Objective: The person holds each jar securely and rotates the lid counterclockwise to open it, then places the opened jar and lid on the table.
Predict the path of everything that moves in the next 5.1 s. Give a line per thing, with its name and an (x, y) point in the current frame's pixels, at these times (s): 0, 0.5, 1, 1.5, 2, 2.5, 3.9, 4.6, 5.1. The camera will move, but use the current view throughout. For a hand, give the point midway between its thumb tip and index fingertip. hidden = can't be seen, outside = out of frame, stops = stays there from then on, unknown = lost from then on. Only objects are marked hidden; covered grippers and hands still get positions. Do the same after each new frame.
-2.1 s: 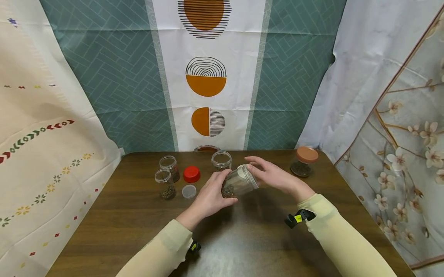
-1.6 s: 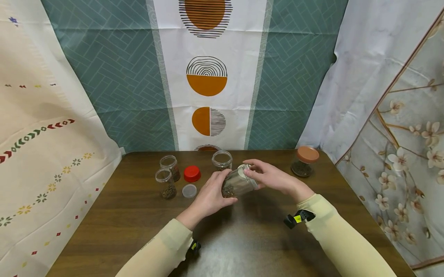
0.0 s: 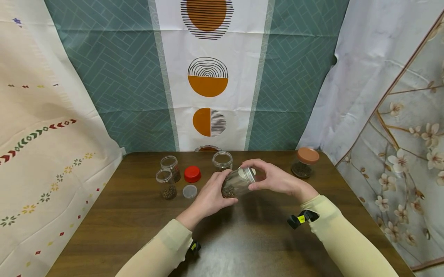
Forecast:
right hand: (243, 178) (243, 180) (245, 164) (243, 170) (242, 172) (243, 174) (245, 178) (247, 176) (249, 174)

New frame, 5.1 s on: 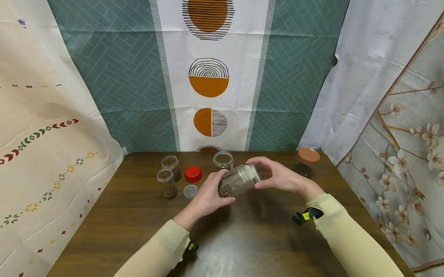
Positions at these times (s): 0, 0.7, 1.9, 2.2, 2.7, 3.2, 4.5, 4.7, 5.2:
clear glass jar with dried contents: (235, 182) (229, 179) (226, 177) (226, 178) (225, 180) (224, 182) stops
white patterned lid: (256, 174) (258, 174) (258, 175) (258, 176) (258, 178) (257, 181) (247, 190) stops
left hand: (229, 185) (224, 183) (221, 183) (221, 184) (220, 185) (222, 187) stops
right hand: (249, 174) (251, 175) (250, 176) (250, 177) (249, 179) (248, 183) (241, 192) stops

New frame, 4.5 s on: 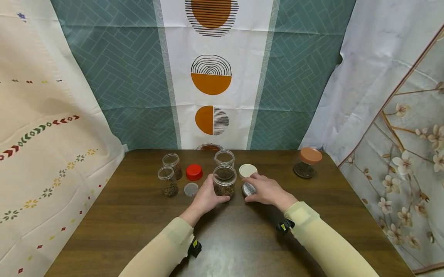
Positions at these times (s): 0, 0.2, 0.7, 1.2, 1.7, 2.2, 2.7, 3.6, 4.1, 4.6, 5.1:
left hand: (222, 187) (221, 187) (222, 188) (221, 188) (222, 189) (221, 189) (222, 189) (219, 179) (219, 177) (224, 176) (229, 174)
right hand: (242, 191) (242, 191) (242, 193) (242, 194) (242, 195) (242, 195) (242, 195) (244, 190) (251, 182) (264, 176) (276, 167)

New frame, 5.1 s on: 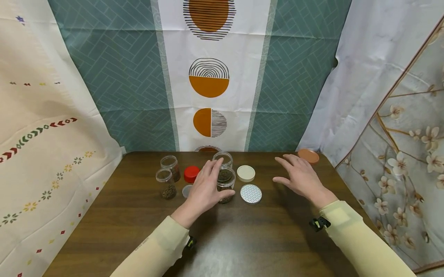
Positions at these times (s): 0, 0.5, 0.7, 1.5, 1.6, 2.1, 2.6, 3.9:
clear glass jar with dark herbs: (302, 169) (302, 169) (302, 169) (302, 169) (302, 169) (300, 171) (301, 172) (290, 177)
terracotta orange lid: (309, 155) hidden hidden hidden hidden (300, 155) (300, 157) (296, 162)
left hand: (227, 176) (230, 172) (231, 172) (233, 172) (233, 172) (234, 171) (241, 171) (253, 171)
right hand: (274, 169) (285, 162) (289, 159) (292, 155) (292, 156) (293, 154) (294, 155) (287, 159)

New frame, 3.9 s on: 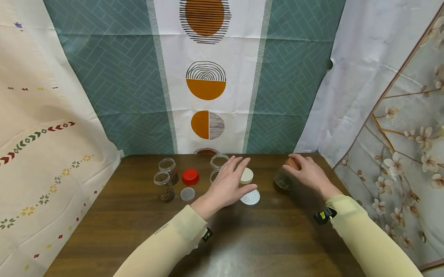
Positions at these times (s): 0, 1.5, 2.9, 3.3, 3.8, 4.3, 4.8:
clear glass jar with dark herbs: (285, 178) (258, 173) (245, 185) (245, 192) (242, 196) (241, 197) (240, 199)
terracotta orange lid: (293, 163) (272, 163) (257, 171) (254, 179) (251, 183) (249, 186) (249, 187)
left hand: (250, 173) (253, 174) (247, 185) (246, 191) (243, 195) (240, 197) (240, 198)
right hand: (285, 160) (265, 158) (249, 169) (243, 176) (241, 179) (240, 181) (239, 185)

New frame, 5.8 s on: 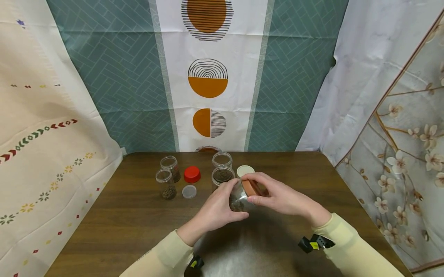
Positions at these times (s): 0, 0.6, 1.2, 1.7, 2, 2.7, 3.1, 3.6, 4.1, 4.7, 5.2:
right hand: (243, 189) (245, 196) (247, 182) (245, 186) (245, 188) (246, 194) (246, 196) (248, 199) (246, 186) stops

